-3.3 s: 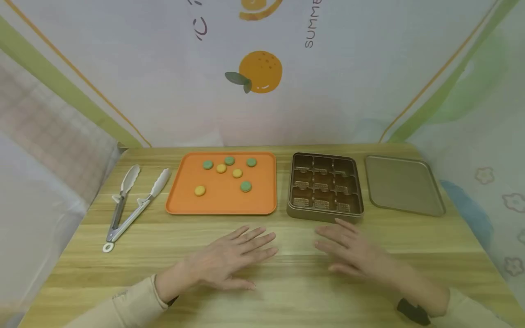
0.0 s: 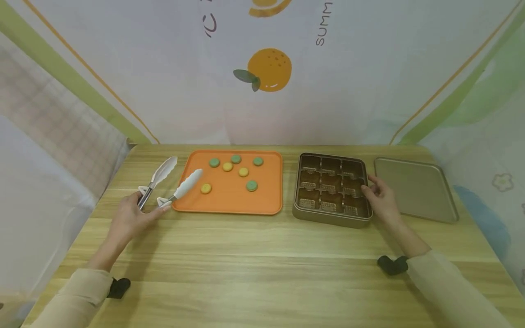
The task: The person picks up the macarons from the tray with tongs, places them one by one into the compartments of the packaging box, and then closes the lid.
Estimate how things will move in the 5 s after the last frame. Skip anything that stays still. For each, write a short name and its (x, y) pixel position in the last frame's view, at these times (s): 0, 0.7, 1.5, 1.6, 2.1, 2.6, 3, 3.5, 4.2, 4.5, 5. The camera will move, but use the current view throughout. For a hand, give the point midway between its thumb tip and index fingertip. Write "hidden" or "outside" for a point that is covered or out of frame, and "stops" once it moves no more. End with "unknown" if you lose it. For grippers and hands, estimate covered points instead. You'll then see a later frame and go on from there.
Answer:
white-tipped metal tongs: (154, 197) (167, 206) (167, 207) (168, 207) (168, 206) (169, 207) (167, 208) (167, 208) (169, 207) (185, 203) (235, 197)
yellow macaron: (206, 189) (206, 189) (206, 189) (206, 189) (206, 189) (206, 189) (206, 189) (205, 188) (209, 187) (226, 183) (280, 185)
left hand: (152, 207) (164, 211) (162, 210) (162, 210) (163, 210) (164, 210) (162, 213) (161, 213) (164, 212) (179, 208) (230, 204)

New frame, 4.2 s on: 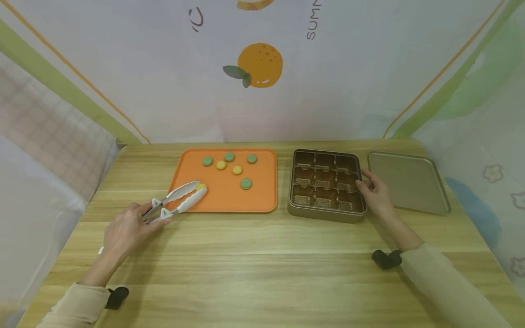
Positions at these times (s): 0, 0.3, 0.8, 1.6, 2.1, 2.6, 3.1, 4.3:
white-tipped metal tongs: (161, 209) (177, 204) (228, 197) (262, 195) (267, 191) (269, 192) (239, 199) (187, 186)
yellow macaron: (202, 187) (219, 182) (274, 183) (306, 191) (308, 191) (304, 196) (301, 200) (301, 200)
left hand: (156, 213) (172, 210) (223, 203) (259, 200) (262, 196) (264, 196) (235, 203) (184, 192)

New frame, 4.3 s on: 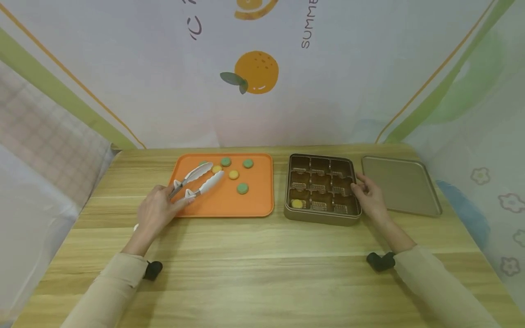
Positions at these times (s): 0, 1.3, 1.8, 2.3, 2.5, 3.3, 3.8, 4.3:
white-tipped metal tongs: (184, 190) (186, 188) (185, 189) (188, 190) (200, 189) (270, 203) (284, 201) (290, 199)
yellow macaron: (217, 169) (217, 169) (217, 170) (224, 169) (240, 168) (316, 194) (326, 197) (329, 199)
left hand: (180, 197) (182, 195) (181, 196) (186, 197) (197, 196) (267, 208) (278, 210) (280, 209)

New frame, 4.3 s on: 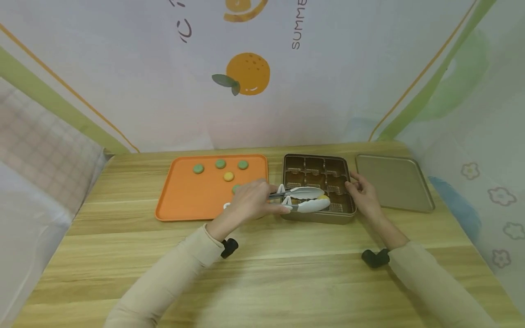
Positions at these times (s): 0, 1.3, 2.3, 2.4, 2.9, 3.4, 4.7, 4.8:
white-tipped metal tongs: (285, 199) (240, 195) (193, 194) (194, 193) (196, 193) (196, 193) (221, 190) (229, 191)
yellow macaron: (324, 198) (316, 207) stops
yellow macaron: (229, 176) (229, 176) (229, 176) (229, 176) (229, 175) (229, 175) (261, 170) (272, 172)
left hand: (275, 209) (240, 204) (189, 203) (190, 203) (192, 198) (192, 199) (218, 198) (227, 200)

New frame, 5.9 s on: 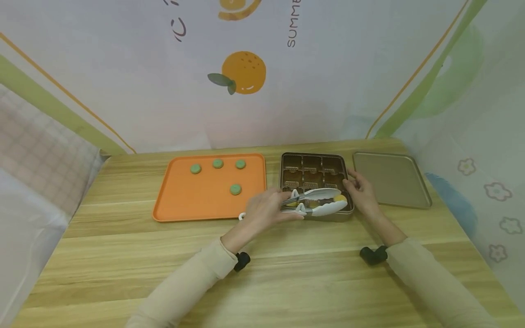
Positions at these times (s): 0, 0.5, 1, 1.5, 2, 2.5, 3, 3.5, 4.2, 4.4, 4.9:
white-tipped metal tongs: (299, 204) (300, 202) (295, 204) (258, 206) (200, 202) (165, 196) (162, 191) (164, 190) (166, 189) (165, 189) (170, 190)
left hand: (294, 208) (294, 210) (291, 210) (256, 211) (198, 209) (165, 203) (159, 202) (162, 195) (164, 196) (163, 197) (169, 197)

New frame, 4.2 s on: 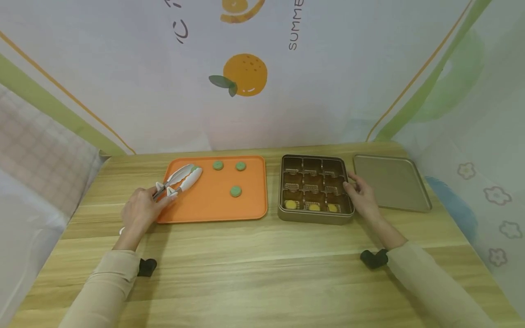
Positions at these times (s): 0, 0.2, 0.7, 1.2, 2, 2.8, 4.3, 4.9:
white-tipped metal tongs: (166, 190) (165, 190) (170, 191) (201, 187) (253, 188) (256, 189) (200, 209) (200, 208)
green macaron: (194, 169) (194, 169) (201, 166) (238, 163) (292, 174) hidden (293, 187) (293, 187)
left hand: (164, 198) (163, 199) (169, 198) (201, 195) (251, 195) (251, 198) (195, 213) (195, 213)

